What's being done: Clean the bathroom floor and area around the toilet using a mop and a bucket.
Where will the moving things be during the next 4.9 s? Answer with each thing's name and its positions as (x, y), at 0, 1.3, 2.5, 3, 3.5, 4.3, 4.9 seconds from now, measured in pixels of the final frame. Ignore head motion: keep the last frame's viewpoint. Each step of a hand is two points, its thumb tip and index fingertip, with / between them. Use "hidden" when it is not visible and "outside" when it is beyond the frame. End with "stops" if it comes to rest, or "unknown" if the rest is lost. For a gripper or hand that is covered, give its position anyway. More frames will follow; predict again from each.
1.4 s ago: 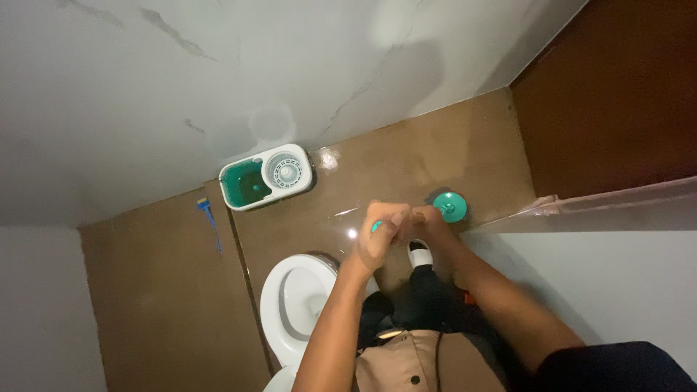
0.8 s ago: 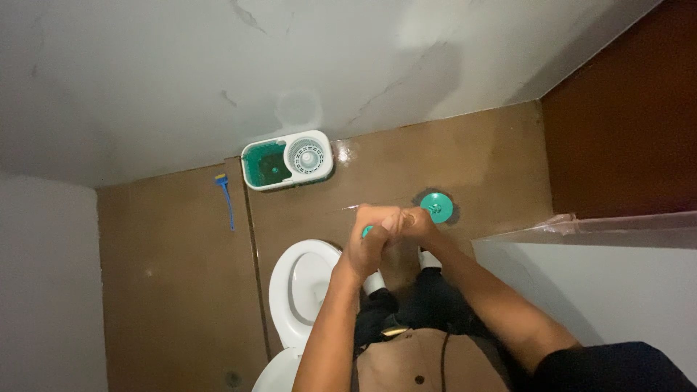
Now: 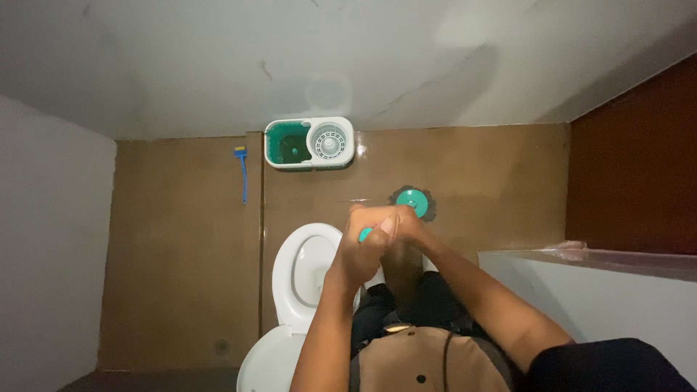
teal spin mop: (409, 205) (359, 211) (309, 220) (296, 224) (313, 212) (327, 198) (343, 188)
left hand: (392, 224)/(388, 236) (375, 242)/(366, 249) (320, 267)/(313, 255) (302, 274)/(307, 273) (325, 257)/(320, 267) (372, 231)/(359, 239) (383, 217)/(368, 223)
right hand: (376, 228)/(378, 220) (357, 222)/(354, 233) (320, 242)/(327, 238) (318, 245)/(323, 240) (332, 238)/(334, 231) (351, 224)/(337, 217) (359, 218)/(343, 206)

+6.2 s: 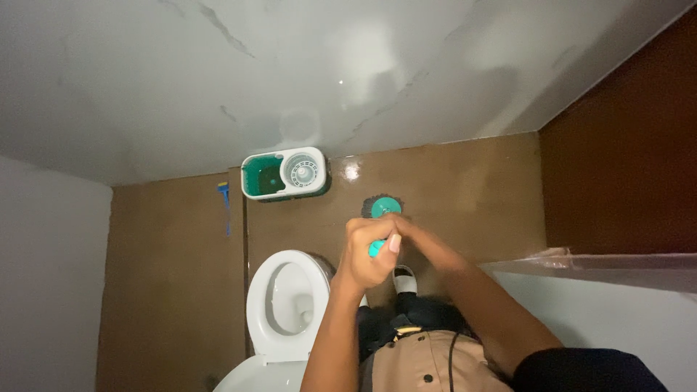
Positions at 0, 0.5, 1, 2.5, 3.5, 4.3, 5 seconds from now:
teal spin mop: (386, 209) (419, 202) (450, 199) (517, 195) (487, 209) (440, 216) (418, 223)
left hand: (399, 238)/(389, 245) (435, 223)/(424, 231) (451, 207)/(438, 221) (497, 180)/(498, 193) (437, 204)/(438, 231) (389, 217)/(390, 245) (365, 233)/(367, 262)
right hand: (392, 231)/(379, 227) (421, 215)/(406, 216) (425, 213)/(423, 220) (460, 218)/(461, 209) (439, 236)/(441, 231) (397, 240)/(411, 237) (384, 243)/(397, 244)

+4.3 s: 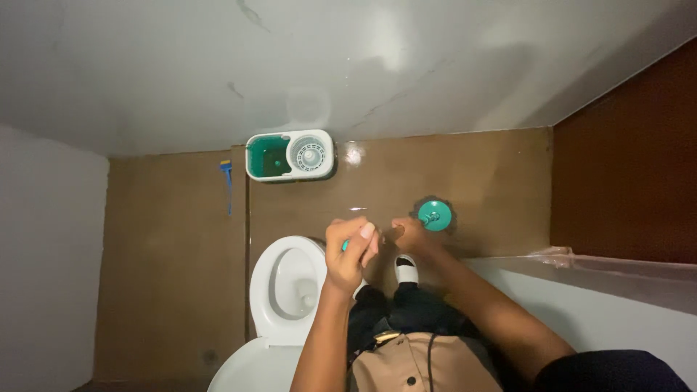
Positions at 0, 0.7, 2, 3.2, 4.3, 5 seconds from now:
teal spin mop: (430, 218) (405, 225) (347, 237) (261, 262) (287, 245) (343, 225)
left hand: (369, 227)/(370, 255) (341, 245)/(344, 274) (300, 281)/(308, 297) (275, 313)/(277, 324) (286, 274)/(295, 284) (306, 262)/(313, 280)
right hand: (387, 235)/(401, 233) (373, 239)/(387, 240) (346, 258)/(346, 247) (308, 253)/(301, 271) (311, 244)/(312, 246) (337, 250)/(339, 245)

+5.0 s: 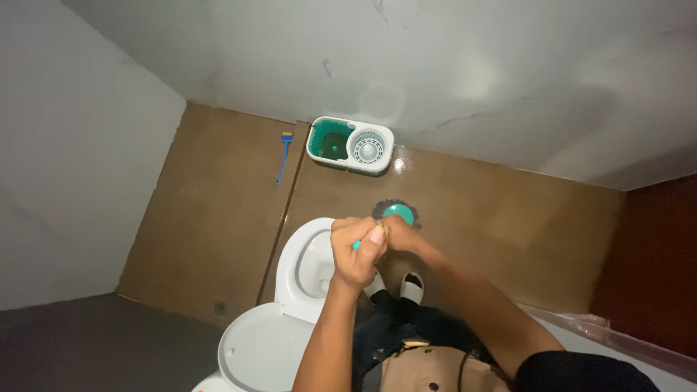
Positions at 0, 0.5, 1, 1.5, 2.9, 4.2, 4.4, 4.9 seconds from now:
teal spin mop: (396, 215) (433, 219) (449, 215) (440, 209) (465, 225) (503, 200) (509, 199) (541, 201)
left hand: (378, 229)/(375, 250) (397, 221)/(389, 246) (420, 202)/(408, 226) (448, 180)/(435, 205) (467, 163)/(453, 188) (483, 125)/(471, 148) (490, 127)/(480, 149) (501, 146)/(493, 163)
right hand: (372, 240)/(375, 236) (394, 237)/(398, 234) (411, 225)/(414, 224) (424, 215)/(419, 213) (436, 203)/(432, 202) (458, 186)/(457, 178) (464, 188)/(463, 180) (482, 197)/(481, 189)

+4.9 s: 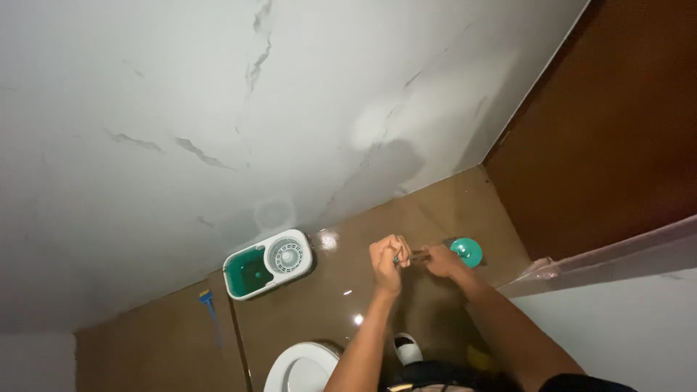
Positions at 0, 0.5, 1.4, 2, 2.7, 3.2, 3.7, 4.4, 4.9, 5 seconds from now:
teal spin mop: (461, 253) (481, 257) (478, 265) (450, 266) (440, 271) (438, 273) (435, 269) (429, 270) (422, 270) (420, 270)
left hand: (396, 244)/(399, 259) (425, 246)/(439, 249) (401, 254)/(399, 279) (364, 253)/(362, 275) (360, 251)/(357, 273) (364, 247)/(363, 271) (364, 241)/(358, 269) (365, 246)/(359, 274) (360, 253)/(355, 282) (358, 254)/(354, 283)
right hand: (421, 262)/(417, 254) (440, 261)/(439, 253) (426, 274)/(427, 272) (401, 272)/(404, 268) (395, 272)/(395, 269) (396, 272)/(394, 268) (392, 268)/(391, 264) (389, 270)/(389, 270) (388, 275)/(387, 273) (386, 275)/(385, 274)

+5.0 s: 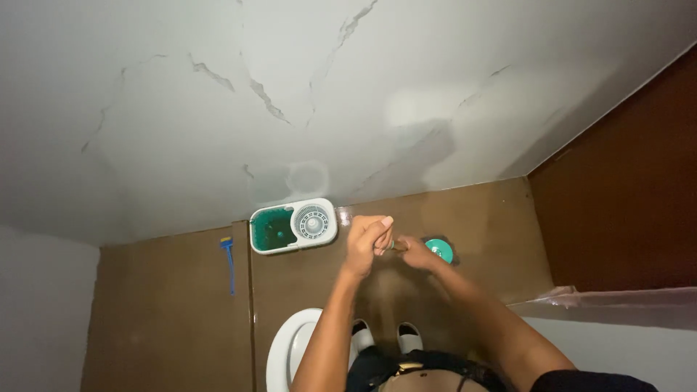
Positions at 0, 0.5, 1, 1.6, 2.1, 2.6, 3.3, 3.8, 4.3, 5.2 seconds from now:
teal spin mop: (436, 250) (421, 252) (415, 253) (409, 253) (402, 255) (395, 257) (378, 260) (372, 265) (361, 272) (338, 289)
left hand: (385, 218)/(375, 246) (369, 227)/(361, 253) (359, 232)/(351, 259) (351, 235)/(344, 262) (341, 243)/(341, 271) (327, 255)/(330, 281) (307, 257)/(312, 281) (303, 257)/(310, 281) (289, 269)/(295, 294) (250, 304)/(257, 331)
right hand: (396, 253)/(395, 251) (381, 257)/(380, 255) (380, 263)/(376, 258) (374, 259)/(374, 260) (371, 261)/(371, 255) (371, 265)/(368, 259) (352, 267)/(352, 261) (343, 266)/(339, 260) (334, 274)/(331, 267) (314, 289)/(313, 284)

